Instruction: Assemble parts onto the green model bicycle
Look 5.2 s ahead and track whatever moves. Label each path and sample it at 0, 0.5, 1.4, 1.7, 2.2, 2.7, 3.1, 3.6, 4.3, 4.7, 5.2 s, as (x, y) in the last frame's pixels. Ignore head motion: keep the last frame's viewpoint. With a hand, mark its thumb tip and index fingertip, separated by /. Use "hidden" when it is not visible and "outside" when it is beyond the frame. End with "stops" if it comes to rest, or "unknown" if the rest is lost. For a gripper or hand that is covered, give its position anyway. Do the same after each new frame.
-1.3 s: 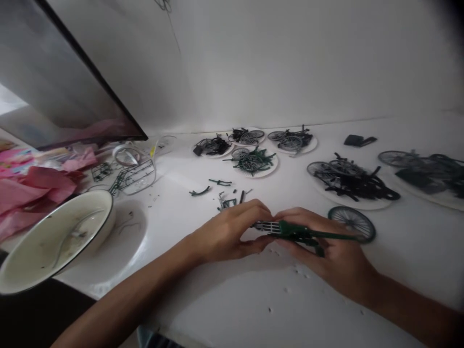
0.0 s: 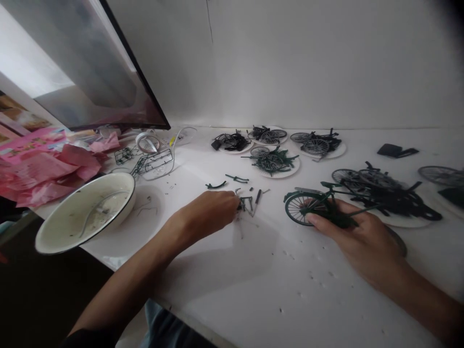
left hand: (231, 210)/(229, 215) (251, 219)/(252, 220) (276, 202)/(278, 200) (278, 202)/(277, 190) (275, 200)/(272, 198) (281, 203)/(280, 203) (281, 199)/(284, 201) (282, 201)/(284, 202) (280, 196)/(280, 202) stops

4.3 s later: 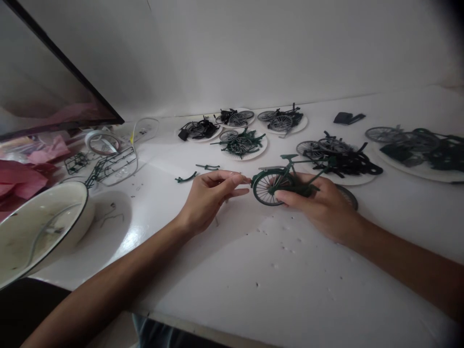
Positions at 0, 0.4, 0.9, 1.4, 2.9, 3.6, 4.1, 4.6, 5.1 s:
thin metal wire stay: (249, 180) (248, 181) (248, 180) (249, 181) (252, 186) (252, 186) (253, 186) (251, 186) (256, 191)
left hand: (242, 175)/(243, 182) (243, 175)/(245, 181) (242, 176)/(243, 182) (245, 178)/(247, 182) (249, 187)/(250, 186) (251, 188)/(251, 185) (250, 188)/(251, 188) (249, 186)/(248, 187) (257, 195)/(257, 190)

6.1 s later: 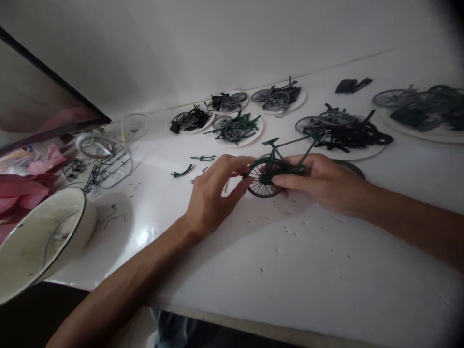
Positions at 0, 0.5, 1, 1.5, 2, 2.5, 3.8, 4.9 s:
thin metal wire stay: hidden hidden hidden hidden hidden hidden (214, 206) (229, 185)
left hand: (249, 180)/(255, 164) (250, 183)/(262, 175) (249, 184)/(260, 182) (251, 184)/(256, 181) (250, 184)/(254, 182) (251, 186)/(256, 184) (205, 176)/(211, 177) (221, 185)/(230, 183)
right hand: (272, 178)/(268, 182) (271, 180)/(272, 186) (272, 178)/(277, 187) (272, 179)/(283, 188) (271, 177)/(278, 188) (272, 177)/(281, 188) (271, 176)/(268, 180) (269, 177)/(267, 180)

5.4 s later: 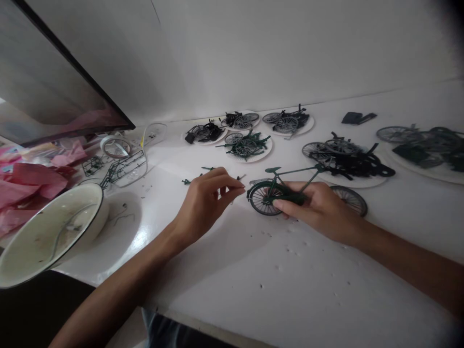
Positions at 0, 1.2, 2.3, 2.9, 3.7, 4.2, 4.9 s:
thin metal wire stay: (245, 190) (249, 191) (250, 194) (245, 186) (249, 196) stops
left hand: (243, 190)/(246, 191) (242, 189)/(241, 194) (242, 193)/(245, 197) (241, 187)/(246, 185) (250, 195)/(238, 169) (250, 198)/(246, 164) (253, 197)/(244, 174)

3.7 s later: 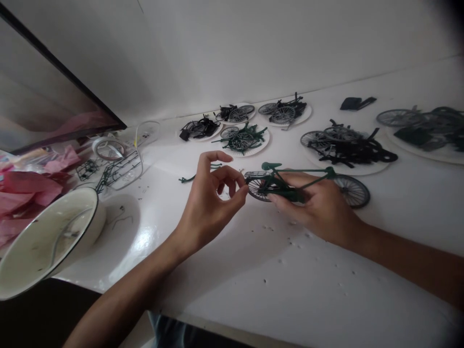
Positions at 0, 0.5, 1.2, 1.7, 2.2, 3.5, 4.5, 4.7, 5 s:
green model bicycle: (281, 185) (281, 185) (281, 185) (279, 187) (278, 189) (278, 187) (276, 201) stops
thin metal wire stay: (248, 190) (248, 190) (250, 192) (251, 197) (251, 199) (251, 190) (260, 207) (258, 212) (257, 217)
left hand: (248, 190)/(234, 163) (249, 193)/(242, 157) (251, 191)/(241, 168) (249, 193)/(235, 166) (249, 197)/(235, 175) (241, 195)/(252, 193) (252, 209)/(259, 209) (254, 216)/(252, 213) (254, 224)/(258, 217)
right hand: (272, 196)/(267, 191) (272, 196)/(268, 193) (273, 195)/(269, 191) (271, 199)/(262, 190) (270, 200)/(261, 192) (272, 199)/(270, 200) (275, 216)/(277, 217) (275, 214)/(280, 214) (276, 211)/(278, 214)

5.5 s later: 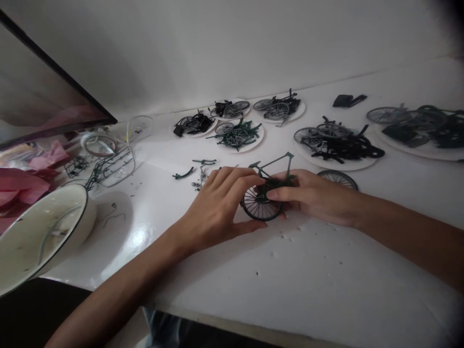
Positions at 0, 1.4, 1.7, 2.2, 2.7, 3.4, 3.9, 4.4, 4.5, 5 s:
green model bicycle: (268, 189) (271, 176) (270, 177) (270, 177) (269, 184) (264, 187) stops
left hand: (266, 222)/(265, 185) (258, 190)/(258, 198) (258, 190)/(258, 198) (257, 191)/(258, 197) (231, 189)/(244, 186) (242, 193)/(248, 195) (250, 203)/(254, 199) stops
right hand: (266, 195)/(265, 197) (266, 182)/(264, 184) (265, 183)/(262, 185) (265, 184)/(260, 184) (266, 189)/(264, 193) (262, 195)/(261, 200) stops

